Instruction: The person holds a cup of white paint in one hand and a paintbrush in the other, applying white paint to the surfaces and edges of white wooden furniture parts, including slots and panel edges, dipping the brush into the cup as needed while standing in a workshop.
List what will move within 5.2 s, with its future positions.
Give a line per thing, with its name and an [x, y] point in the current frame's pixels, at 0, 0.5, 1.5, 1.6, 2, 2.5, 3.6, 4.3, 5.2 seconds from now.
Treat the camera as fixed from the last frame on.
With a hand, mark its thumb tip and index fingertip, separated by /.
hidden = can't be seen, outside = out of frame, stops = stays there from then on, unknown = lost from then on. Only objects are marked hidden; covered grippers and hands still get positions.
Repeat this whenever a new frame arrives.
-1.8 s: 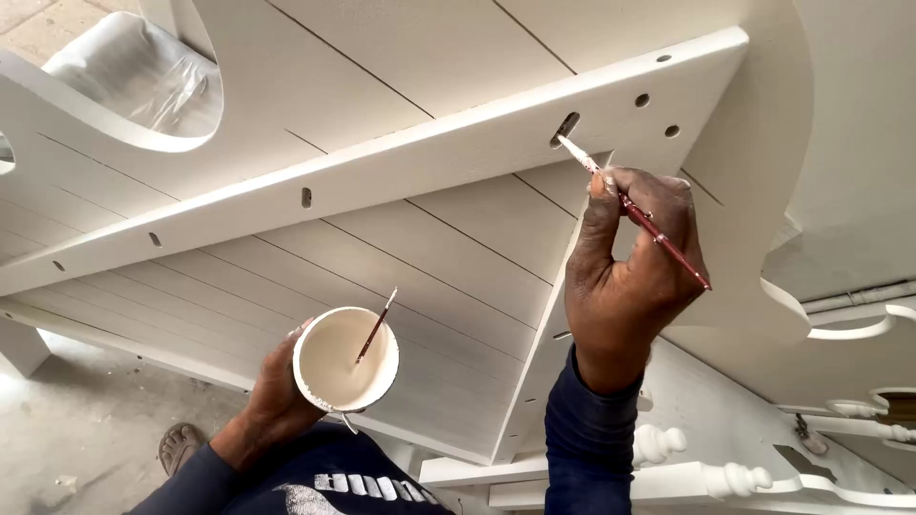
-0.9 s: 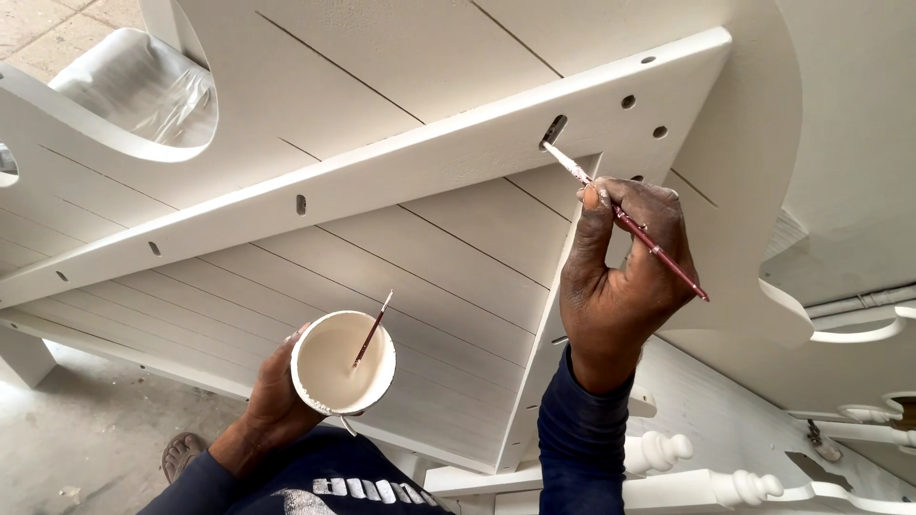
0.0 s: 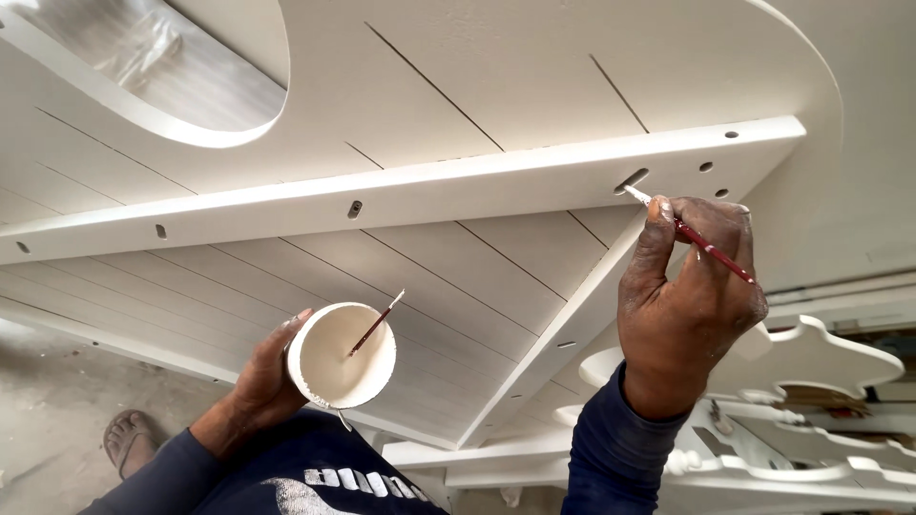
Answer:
white paint cup with a thin brush: [342, 356] [338, 350] [335, 351] [334, 351] [335, 352] [336, 356] [355, 357] [359, 358] [360, 364]
long red-handled paintbrush: [690, 235] [699, 233] [691, 227] [695, 223] [692, 220] [717, 245] [464, 367] [424, 374] [457, 413]
left hand: [301, 313]/[336, 318] [296, 308]/[331, 313] [293, 310]/[332, 318] [295, 310]/[332, 318] [295, 312]/[331, 318] [294, 313]/[334, 322] [312, 321]/[344, 324] [324, 321]/[357, 320] [327, 321]/[358, 335]
right hand: [659, 204]/[668, 219] [667, 202]/[679, 218] [658, 189]/[670, 206] [661, 192]/[670, 204] [658, 188]/[670, 204] [681, 213]/[690, 222] [448, 365]/[453, 356] [401, 371]/[409, 367] [467, 421]/[460, 410]

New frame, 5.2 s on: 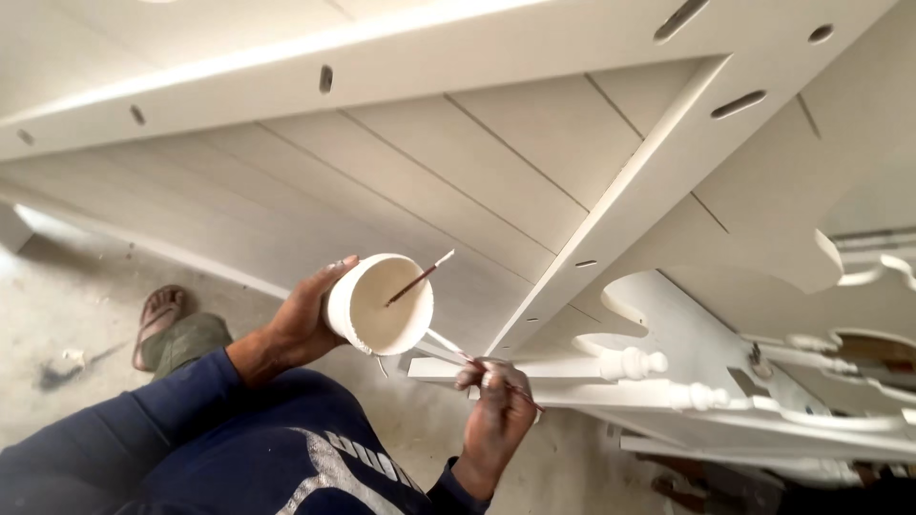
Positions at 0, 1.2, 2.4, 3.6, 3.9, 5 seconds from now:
white paint cup with a thin brush: [381, 305] [396, 323] stops
long red-handled paintbrush: [481, 369] [721, 257] [714, 253] [701, 264] stops
left hand: [344, 257]/[379, 271] [393, 268]/[408, 295] [389, 266]/[405, 294] stops
right hand: [490, 379]/[484, 365] [708, 244]/[740, 250] [707, 238]/[729, 236] [701, 243]/[723, 241] stops

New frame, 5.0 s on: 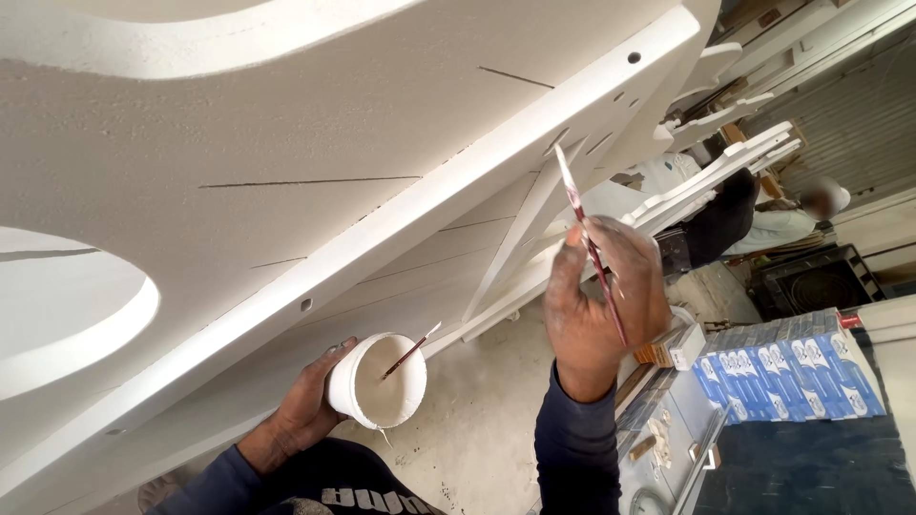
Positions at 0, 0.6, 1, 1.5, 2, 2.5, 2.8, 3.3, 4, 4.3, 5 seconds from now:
white paint cup with a thin brush: [378, 381] [377, 380] [368, 383] [370, 384] [374, 370] [379, 374] [370, 376] [364, 385] [360, 386] [359, 386] [351, 386]
long red-handled paintbrush: [591, 245] [592, 256] [607, 310] [516, 363] [492, 357] [443, 377] [473, 367] [462, 378] [622, 283] [621, 268] [622, 269]
left hand: [340, 343]/[367, 350] [340, 343]/[367, 350] [330, 344]/[358, 350] [325, 347]/[356, 347] [323, 364]/[353, 346] [327, 376]/[347, 347] [313, 380]/[340, 350] [308, 389]/[338, 361] [306, 386]/[338, 359] [306, 385]/[338, 356] [300, 386]/[329, 356]
right hand: [579, 228]/[595, 224] [582, 241]/[603, 239] [601, 319]/[622, 305] [525, 366]/[513, 352] [494, 357]/[483, 351] [429, 385]/[430, 377] [467, 367]/[463, 363] [465, 388]/[457, 379] [622, 297]/[633, 276] [614, 274]/[629, 263] [613, 264]/[627, 255]

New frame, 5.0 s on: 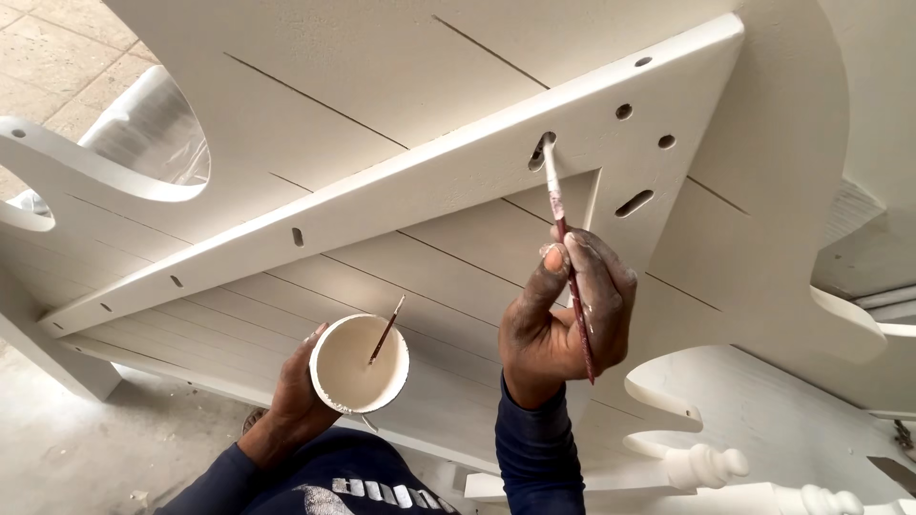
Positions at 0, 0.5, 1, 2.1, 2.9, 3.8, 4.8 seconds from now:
long red-handled paintbrush: [570, 260] [554, 271] [550, 268] [577, 273] [577, 276] [583, 267] [585, 259]
right hand: [558, 250]/[578, 245] [547, 255]/[562, 254] [547, 252]/[561, 249] [573, 263]/[587, 253] [568, 256]/[583, 252] [571, 262]/[586, 247] [575, 250]/[588, 237]

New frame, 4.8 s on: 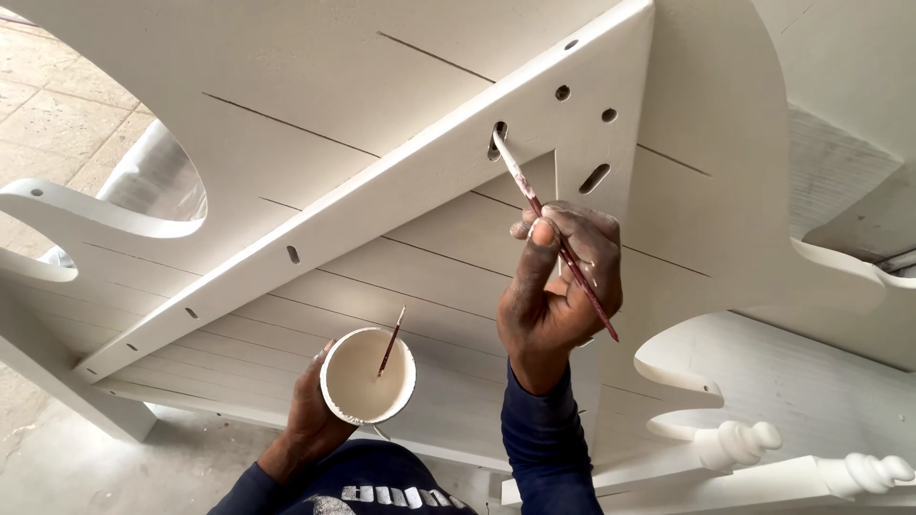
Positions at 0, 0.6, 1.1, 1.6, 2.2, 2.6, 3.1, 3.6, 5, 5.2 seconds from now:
white paint cup with a thin brush: [368, 376] [369, 376] [369, 376] [366, 377] [367, 378] [364, 378] [363, 377] [363, 373] [397, 380] [413, 383]
long red-handled paintbrush: [554, 237] [555, 255] [559, 253] [566, 255] [569, 262] [563, 255] [658, 281] [581, 126] [621, 398] [555, 419]
left hand: [327, 346]/[361, 340] [328, 347]/[362, 341] [329, 348]/[359, 343] [327, 347]/[358, 343] [327, 345]/[360, 342] [326, 346]/[360, 343] [323, 345]/[360, 343] [322, 342]/[360, 341] [358, 351]/[394, 350] [375, 355]/[409, 354]
right hand: [543, 229]/[555, 216] [545, 244]/[556, 237] [546, 236]/[555, 231] [549, 239]/[562, 231] [552, 243]/[565, 237] [555, 239]/[565, 232] [624, 311]/[642, 283] [528, 160]/[531, 113] [572, 396]/[588, 386] [529, 472]/[560, 464]

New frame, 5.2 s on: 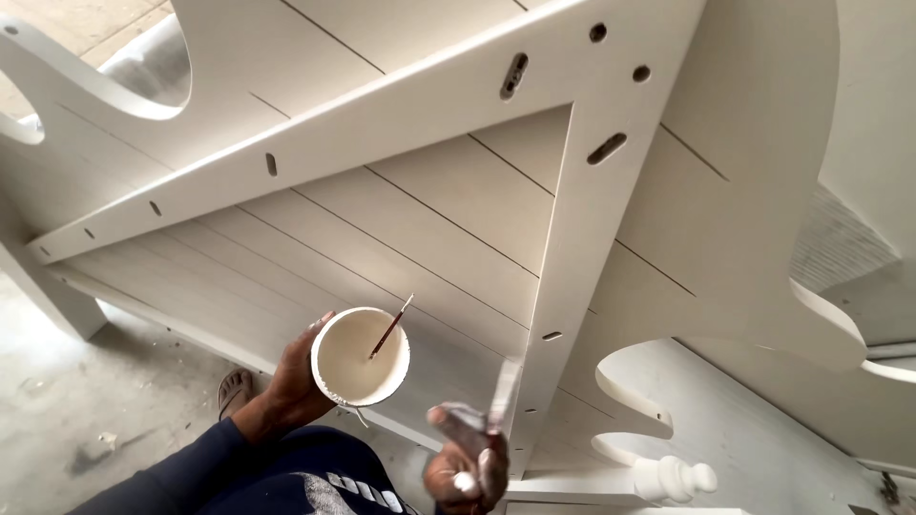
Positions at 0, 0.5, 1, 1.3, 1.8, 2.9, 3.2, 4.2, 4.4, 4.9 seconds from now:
white paint cup with a thin brush: [359, 356] [373, 363] [360, 355] [345, 348] [336, 350] [339, 353] [344, 349] [345, 366] stops
long red-handled paintbrush: [494, 426] [505, 442] [467, 407] [418, 397] [381, 379] [372, 390] [369, 404] [557, 394] [558, 344] [566, 285]
left hand: [325, 317]/[363, 325] [338, 323]/[371, 333] [318, 314]/[357, 325] [302, 307]/[344, 320] [294, 310]/[333, 319] [308, 307]/[346, 320] [313, 306]/[343, 318] [329, 312]/[362, 334] [334, 317]/[362, 342] [337, 315]/[362, 336]
right hand: [452, 476]/[486, 475] [533, 467]/[509, 434] [472, 411]/[474, 395] [416, 402]/[420, 388] [371, 373]/[383, 368] [370, 396]/[379, 388] [358, 399]/[367, 391] [559, 421]/[571, 402] [551, 353]/[585, 346] [563, 273]/[584, 275]

